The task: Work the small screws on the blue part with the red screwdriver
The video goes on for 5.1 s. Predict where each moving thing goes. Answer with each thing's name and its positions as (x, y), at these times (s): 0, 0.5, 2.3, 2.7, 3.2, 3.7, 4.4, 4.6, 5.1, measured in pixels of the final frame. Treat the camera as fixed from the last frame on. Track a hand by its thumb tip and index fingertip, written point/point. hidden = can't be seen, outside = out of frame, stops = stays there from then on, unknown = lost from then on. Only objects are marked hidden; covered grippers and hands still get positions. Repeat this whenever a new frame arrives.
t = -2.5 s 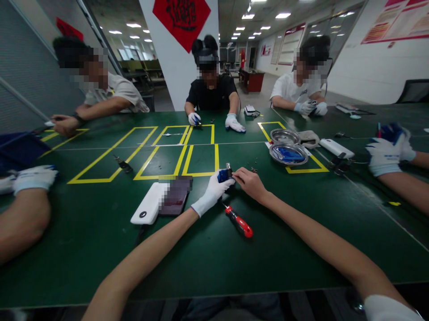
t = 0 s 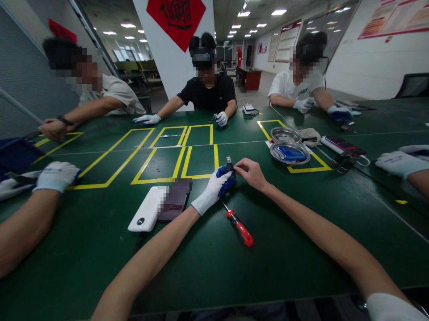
red screwdriver: (239, 227) (239, 227) (260, 184) (263, 174) (263, 175) (268, 174) (265, 177) (266, 177) (271, 173)
blue part with metal roller head: (226, 170) (225, 171) hidden (213, 175) (215, 177) (215, 176) (216, 180) (217, 182) (217, 178)
right hand: (235, 168)/(234, 169) (237, 171)/(232, 171) (265, 186)/(263, 181) (273, 173)/(271, 169) (271, 176)/(271, 170) (277, 175)/(276, 169) (274, 180)/(274, 172) (275, 179)/(275, 173) (283, 177)/(283, 169)

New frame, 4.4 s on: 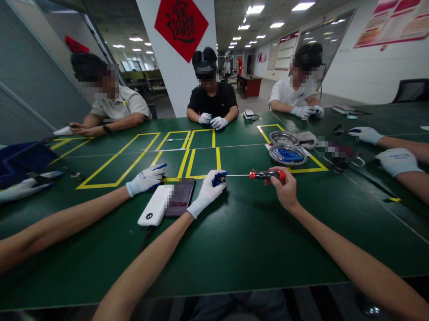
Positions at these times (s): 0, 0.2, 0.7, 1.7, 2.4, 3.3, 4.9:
blue part with metal roller head: (219, 178) (220, 179) (220, 176) (225, 181) (226, 181) (206, 167) (159, 154)
left hand: (225, 183)/(226, 173) (227, 183)/(229, 174) (226, 182)/(224, 170) (227, 185)/(228, 174) (227, 186)/(228, 176) (214, 171)/(210, 163) (168, 156)/(160, 155)

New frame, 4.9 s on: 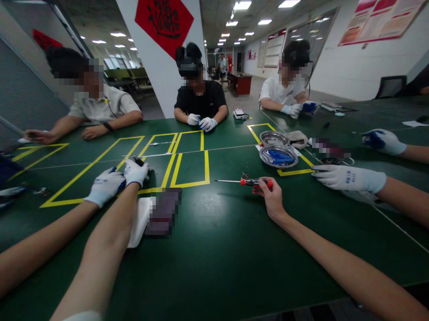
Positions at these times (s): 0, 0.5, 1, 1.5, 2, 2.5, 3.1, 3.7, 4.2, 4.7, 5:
red screwdriver: (252, 183) (251, 183) (257, 179) (263, 189) (241, 220) (235, 225) (233, 222) stops
blue part with metal roller head: hidden hidden (324, 172) (324, 172) (324, 172) (317, 172) (216, 197) (216, 193) (215, 181) stops
left hand: (150, 163)/(140, 162) (162, 175)/(157, 168) (221, 166)/(221, 157) (218, 154)/(222, 151) (238, 230)/(246, 217) (232, 228)/(237, 214) (222, 205)/(223, 190) (221, 200)/(218, 192) (223, 186)/(219, 179) (226, 189)/(223, 183) (225, 189)/(222, 183)
right hand: (262, 181)/(261, 179) (261, 181)/(260, 179) (266, 179)/(267, 177) (274, 189)/(272, 184) (290, 182)/(292, 177) (307, 174)/(314, 174) (241, 185)/(239, 181) (222, 177)/(224, 177) (226, 177)/(225, 178) (225, 183)/(224, 184) (225, 184)/(223, 185)

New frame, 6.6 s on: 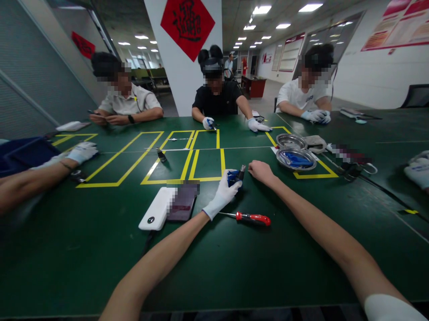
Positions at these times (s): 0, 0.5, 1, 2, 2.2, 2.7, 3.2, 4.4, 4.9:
left hand: (241, 182)/(236, 172) (239, 180)/(234, 175) (237, 178)/(232, 173) (236, 176)/(231, 171) (234, 174)/(231, 172) (234, 175)/(231, 172) (237, 177)/(231, 169) stops
right hand: (250, 169)/(250, 172) (251, 172)/(250, 173) (248, 170)/(248, 172) (241, 173)/(239, 174) (241, 174)/(238, 175) (239, 179)/(234, 176) (252, 170)/(252, 170) (240, 173)/(238, 171) (240, 174)/(238, 174)

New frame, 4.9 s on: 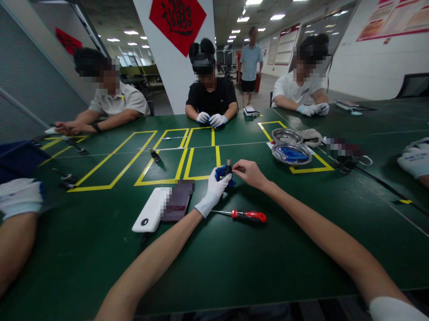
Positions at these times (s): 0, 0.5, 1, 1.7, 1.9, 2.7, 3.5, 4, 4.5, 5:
red screwdriver: (245, 215) (245, 215) (244, 214) (270, 175) (268, 177) (270, 177) (273, 176) (272, 177) (273, 174) (277, 173)
blue part with metal roller head: (224, 172) (223, 171) (221, 172) (219, 171) (221, 172) (223, 173) (225, 175) (230, 180) stops
left hand: (233, 174)/(227, 168) (230, 173)/(225, 169) (230, 173)/(225, 168) (227, 175)/(224, 169) (228, 177)/(226, 169) (230, 177)/(228, 169) (229, 179)/(228, 169) (233, 183)/(233, 173) (235, 184)/(235, 175) (232, 184)/(232, 173)
right hand: (234, 170)/(232, 171) (233, 174)/(229, 174) (250, 225)/(248, 211) (274, 177)/(275, 172) (272, 178)/(274, 173) (274, 179)/(276, 174) (279, 177)/(282, 172) (278, 177)/(281, 173) (279, 177)/(284, 169) (285, 172)/(288, 167)

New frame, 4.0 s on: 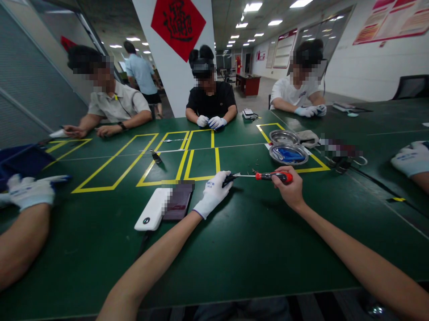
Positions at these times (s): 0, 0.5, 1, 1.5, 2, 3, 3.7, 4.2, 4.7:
red screwdriver: (269, 177) (270, 174) (273, 173) (268, 175) (274, 171) (266, 174) (250, 187) (236, 210) (211, 227)
blue part with metal roller head: (228, 179) (230, 180) (229, 179) (229, 180) (227, 179) (131, 161) (142, 162) stops
left hand: (232, 183)/(232, 173) (233, 184)/(233, 175) (230, 183)/(230, 173) (231, 185)/(232, 176) (231, 182)/(230, 175) (143, 165)/(130, 166) (156, 158)/(132, 147) (243, 223)/(252, 208) (232, 208)/(227, 184)
right hand: (274, 176)/(277, 173) (274, 176)/(279, 168) (280, 172)/(283, 167) (274, 175)/(277, 171) (281, 170)/(283, 168) (274, 172)/(275, 171) (253, 194)/(254, 184) (308, 168)/(314, 159) (339, 166)/(348, 162)

